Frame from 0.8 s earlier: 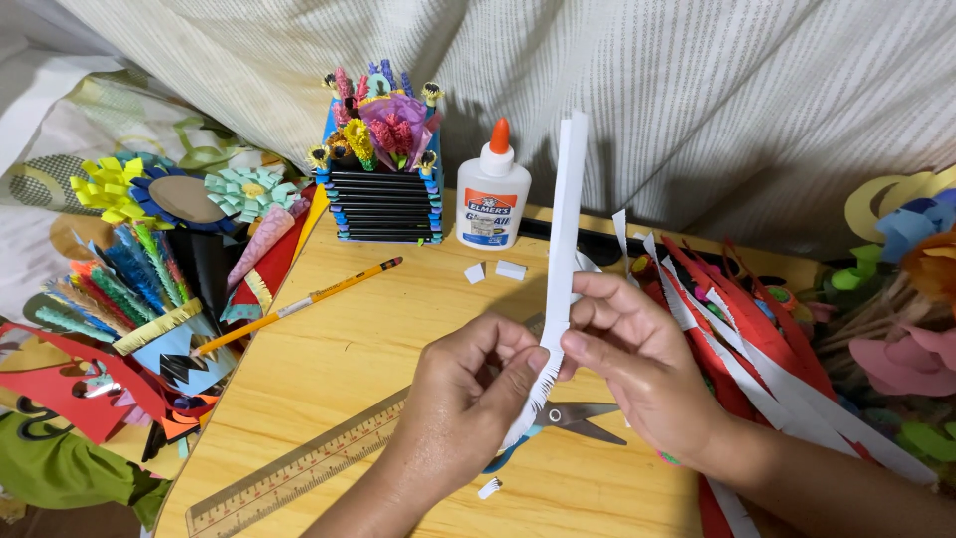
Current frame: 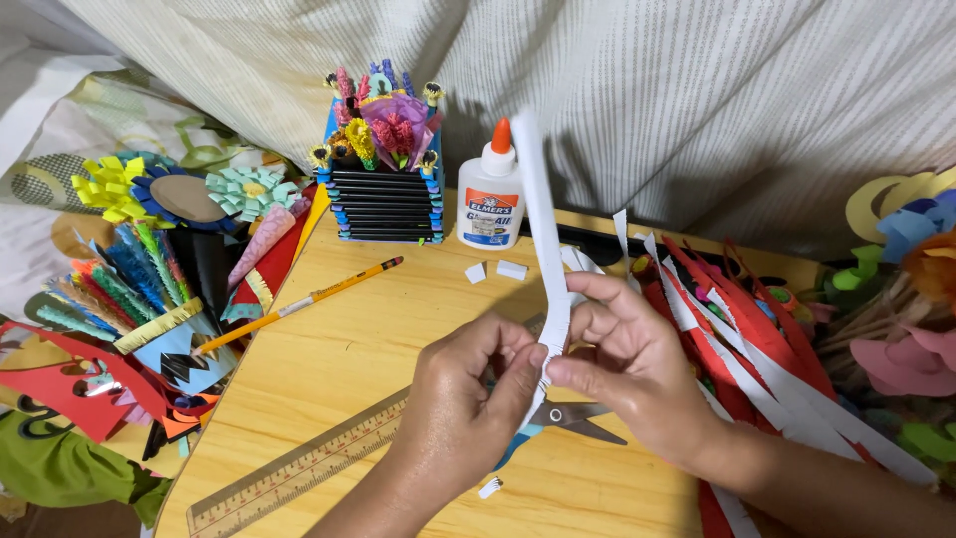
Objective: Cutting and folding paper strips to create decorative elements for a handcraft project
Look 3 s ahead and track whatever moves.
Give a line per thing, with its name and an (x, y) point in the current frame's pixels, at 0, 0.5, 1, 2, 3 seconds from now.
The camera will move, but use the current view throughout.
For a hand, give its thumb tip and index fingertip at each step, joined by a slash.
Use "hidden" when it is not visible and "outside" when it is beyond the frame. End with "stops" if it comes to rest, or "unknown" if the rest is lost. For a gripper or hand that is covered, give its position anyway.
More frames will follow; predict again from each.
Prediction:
right hand: (551, 369)/(558, 286) (562, 357)/(557, 290) (563, 351)/(554, 289) stops

